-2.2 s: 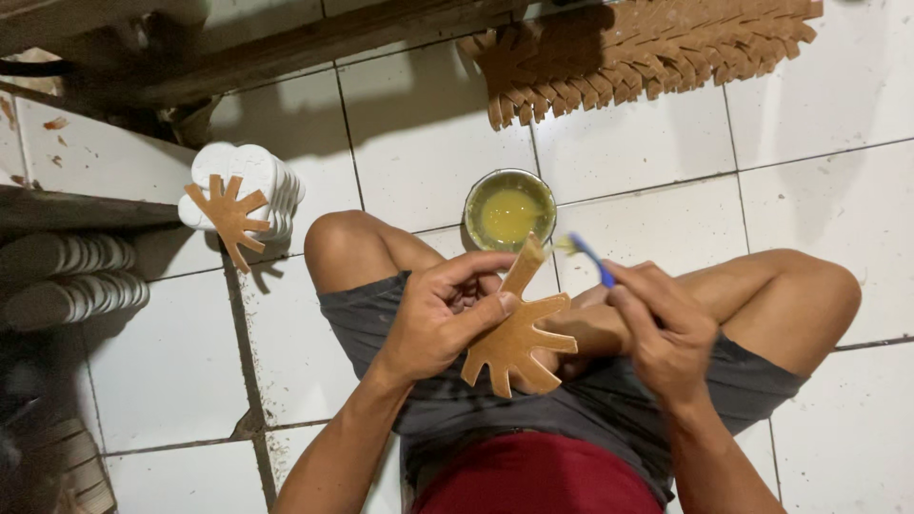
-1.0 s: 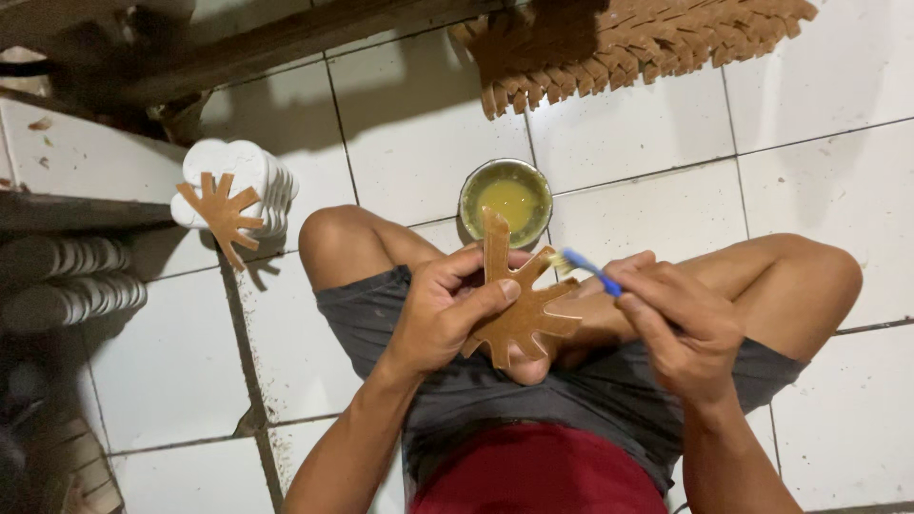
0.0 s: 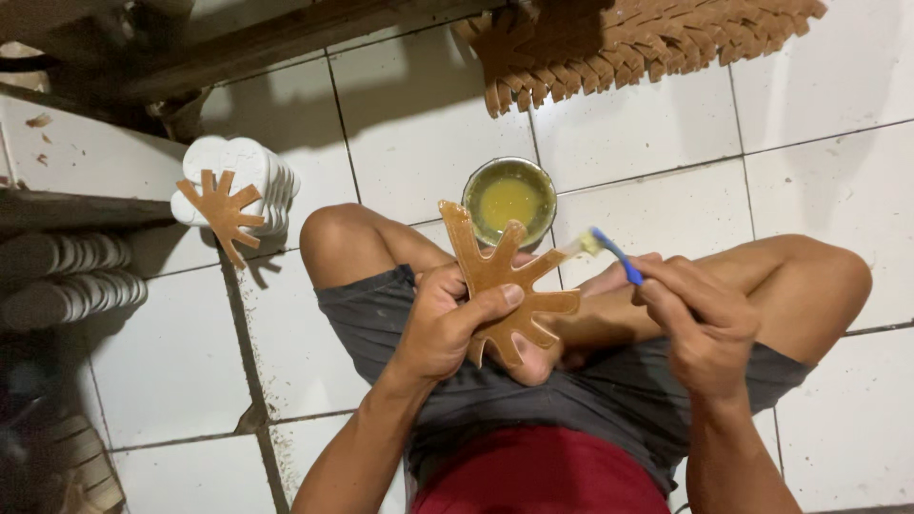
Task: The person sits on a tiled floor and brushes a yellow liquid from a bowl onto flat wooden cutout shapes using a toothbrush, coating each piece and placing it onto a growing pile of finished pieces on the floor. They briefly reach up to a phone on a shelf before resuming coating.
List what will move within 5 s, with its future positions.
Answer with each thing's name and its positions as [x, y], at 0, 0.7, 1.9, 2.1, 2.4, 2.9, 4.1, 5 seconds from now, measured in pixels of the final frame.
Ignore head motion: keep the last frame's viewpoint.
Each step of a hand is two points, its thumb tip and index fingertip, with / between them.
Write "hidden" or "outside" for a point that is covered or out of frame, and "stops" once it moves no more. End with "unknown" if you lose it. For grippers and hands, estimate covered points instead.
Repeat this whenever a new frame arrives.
blue toothbrush: [618, 256] [586, 243] [725, 238] [600, 257] [596, 271] [605, 265] [704, 250] [622, 231]
brown fan-shaped cutout: [501, 293] [495, 287] [478, 267] [490, 278] [486, 280] [487, 281] [467, 263] [485, 261]
left hand: [511, 292]/[528, 266] [499, 283]/[517, 253] [499, 265]/[496, 230] [511, 280]/[516, 246] [506, 282]/[511, 238] [506, 284]/[509, 241] [496, 271]/[492, 226] [507, 263]/[498, 221]
right hand: [646, 280]/[634, 254] [616, 268]/[605, 243] [743, 257]/[739, 241] [627, 285]/[622, 259] [617, 288]/[610, 263] [626, 288]/[617, 265] [716, 276]/[711, 261] [647, 260]/[639, 238]

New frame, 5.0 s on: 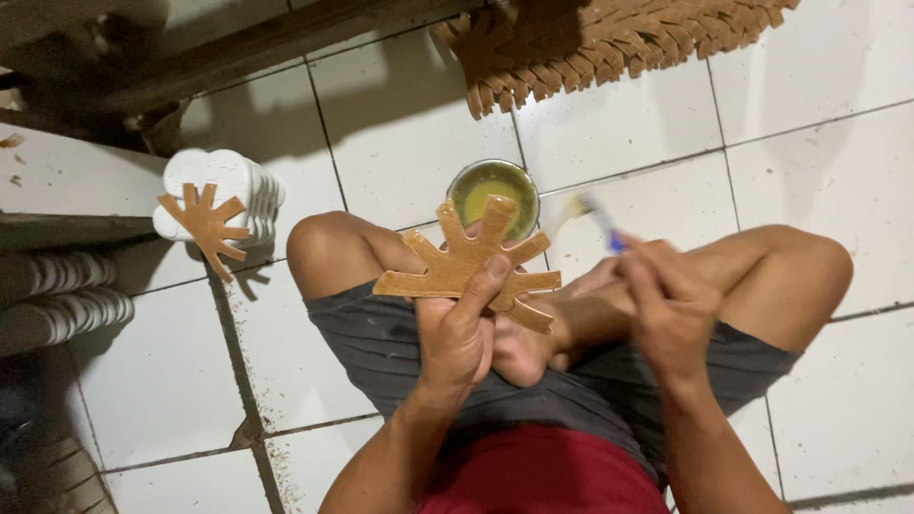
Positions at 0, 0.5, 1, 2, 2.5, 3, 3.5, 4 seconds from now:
blue toothbrush: [607, 228] [579, 260] [609, 232] [574, 249] [577, 260] [604, 266] [599, 211] [632, 194]
brown fan-shaped cutout: [473, 264] [462, 249] [467, 247] [468, 248] [456, 232] [444, 230] [444, 220] [438, 117]
left hand: [493, 265]/[484, 224] [494, 251]/[474, 197] [494, 250]/[478, 204] [506, 268]/[506, 245] [504, 252]/[515, 239] [490, 246]/[500, 234] [486, 249]/[493, 238] [430, 128]/[435, 132]
right hand: [633, 256]/[624, 235] [605, 285]/[600, 262] [624, 265]/[616, 240] [603, 272]/[593, 247] [600, 283]/[592, 258] [618, 281]/[613, 258] [618, 238]/[614, 215] [639, 217]/[634, 206]

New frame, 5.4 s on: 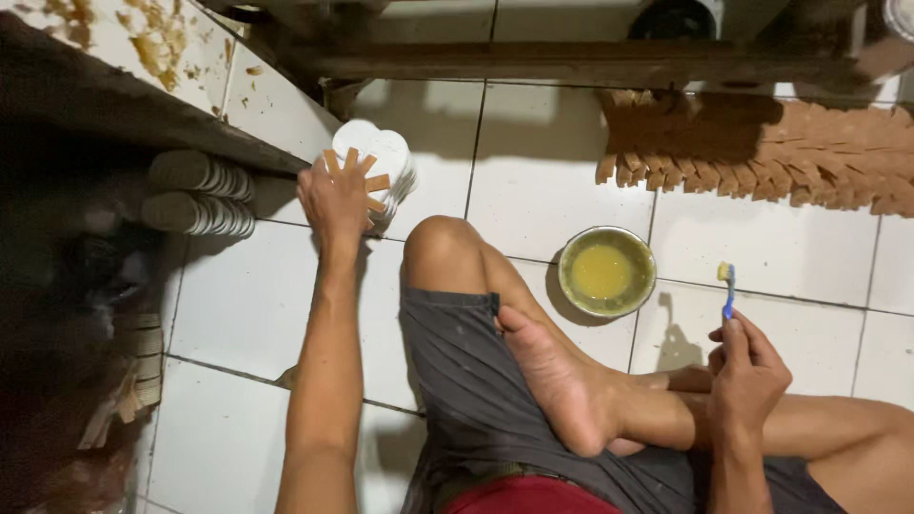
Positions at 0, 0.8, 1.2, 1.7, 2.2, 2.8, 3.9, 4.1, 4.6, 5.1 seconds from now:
blue toothbrush: [730, 296] [627, 281] [647, 283] [802, 393] [671, 364] [769, 376] [805, 374] [802, 367] [802, 367] [812, 364]
brown fan-shaped cutout: [351, 183] [508, 245] [540, 289] [626, 392] [629, 405] [641, 364] [746, 353] stops
left hand: [355, 165]/[327, 156] [486, 224]/[491, 214] [519, 259]/[528, 247] [601, 347]/[618, 317] [604, 359]/[626, 326] [610, 330]/[614, 293] unknown
right hand: [730, 320]/[726, 309] [639, 304]/[639, 287] [665, 314]/[666, 297] [813, 421]/[820, 405] [705, 390]/[707, 361] [722, 379]/[719, 357] [761, 368]/[762, 364] [756, 363]/[756, 362] stops

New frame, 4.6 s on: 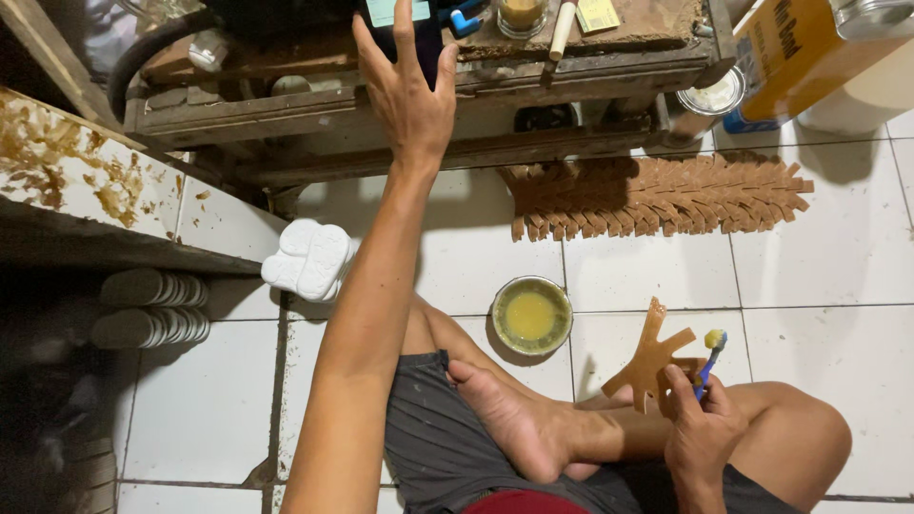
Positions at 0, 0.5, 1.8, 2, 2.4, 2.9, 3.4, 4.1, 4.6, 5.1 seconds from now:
blue toothbrush: [708, 367] [714, 362] [593, 351] [605, 356] [552, 314] [651, 329] [760, 322] [621, 339] [591, 349] [683, 309]
brown fan-shaped cutout: [653, 361] [651, 360] [520, 374] [523, 374] [509, 364] [476, 339] [493, 335] [502, 345] [508, 356] [489, 344]
left hand: [455, 48]/[401, 2] [479, 132]/[407, 90] [522, 360]/[537, 333] [525, 362]/[539, 335] [509, 361]/[519, 342] [480, 337]/[489, 323] [504, 338]/[515, 320] [516, 351]/[527, 336] [522, 364]/[536, 334] [509, 357]/[504, 324]
right hand: [676, 370]/[677, 367] [678, 367]/[679, 370] [616, 370]/[606, 343] [618, 374]/[611, 345] [570, 332]/[565, 316] [664, 348]/[663, 340] [763, 358]/[760, 335] [637, 369]/[632, 338] [614, 370]/[612, 340] [684, 337]/[677, 317]

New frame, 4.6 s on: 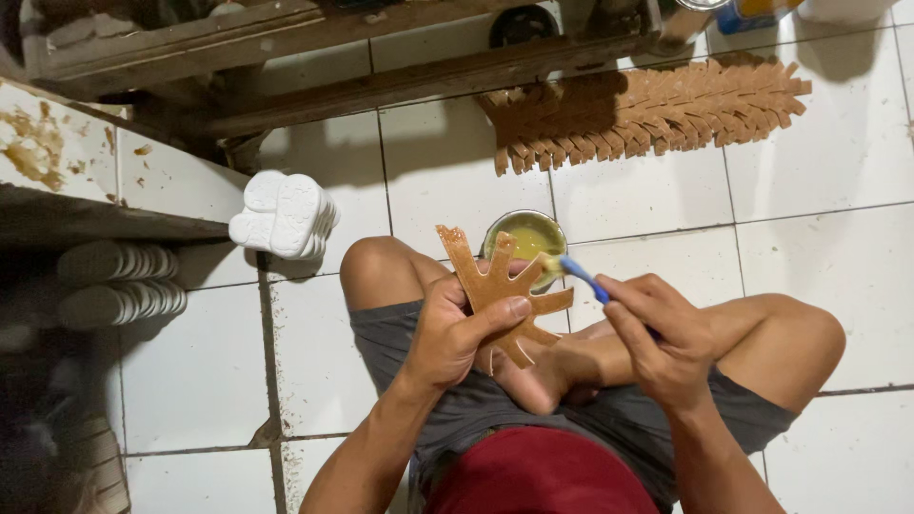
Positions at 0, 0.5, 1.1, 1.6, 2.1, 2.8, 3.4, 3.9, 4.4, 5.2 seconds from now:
blue toothbrush: [587, 280] [680, 230] [602, 281] [645, 234] [595, 282] [604, 278] [611, 282] [608, 284] [595, 274] [645, 241]
brown fan-shaped cutout: [501, 296] [483, 283] [500, 290] [497, 291] [506, 283] [502, 277] [491, 262] [502, 259] [484, 242] [477, 229]
left hand: [517, 302]/[529, 270] [503, 296]/[495, 263] [520, 291]/[516, 245] [506, 286]/[501, 243] [506, 274]/[487, 231] [518, 279]/[510, 241] [513, 266]/[512, 236] [523, 272]/[527, 248] [519, 258]/[530, 246] [503, 251]/[512, 244]
right hand: [611, 299]/[608, 268] [681, 259]/[674, 239] [620, 301]/[617, 271] [655, 267]/[651, 241] [617, 309]/[616, 280] [584, 305]/[582, 298] [623, 305]/[616, 278] [588, 305]/[587, 297] [619, 305]/[614, 276] [653, 271]/[647, 252]

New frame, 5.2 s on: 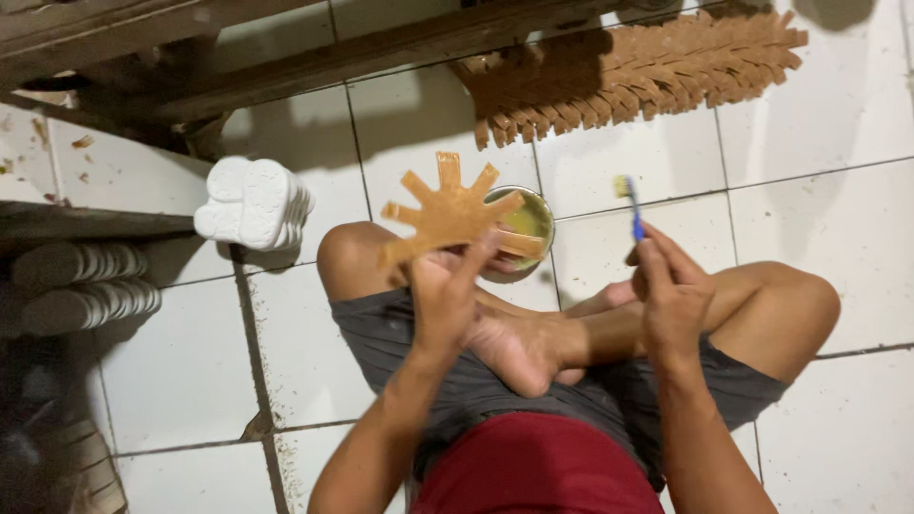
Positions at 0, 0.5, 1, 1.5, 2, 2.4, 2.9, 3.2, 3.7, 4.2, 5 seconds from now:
blue toothbrush: [634, 214] [644, 230] [637, 234] [624, 234] [604, 233] [584, 219] [609, 175] [514, 212] [536, 191] [615, 206] [591, 212]
brown fan-shaped cutout: [453, 216] [448, 151] [470, 104] [473, 105] [477, 100] [477, 100] hidden hidden hidden hidden hidden
bunch of tan cutouts: [90, 477] [90, 477] [90, 477] [90, 477] [90, 477] [90, 477] [90, 477] [90, 477] [90, 477] [114, 481] [272, 317]
left hand: [485, 234]/[495, 226] [431, 160]/[438, 160] [453, 119]/[465, 117] [452, 119]/[463, 119] [444, 136]/[444, 131] [438, 184]/[439, 167] [330, 306]/[334, 304] [311, 353]/[326, 361] [135, 453]/[51, 486] [128, 438]/[92, 435] [310, 360]/[276, 340]
right hand: [642, 246]/[637, 226] [648, 255]/[648, 238] [640, 257]/[641, 242] [629, 257]/[629, 242] [613, 255]/[608, 247] [592, 244]/[584, 235] [610, 199]/[601, 201] [521, 225]/[512, 221] [542, 214]/[530, 208] [607, 223]/[603, 221] [592, 234]/[583, 231]

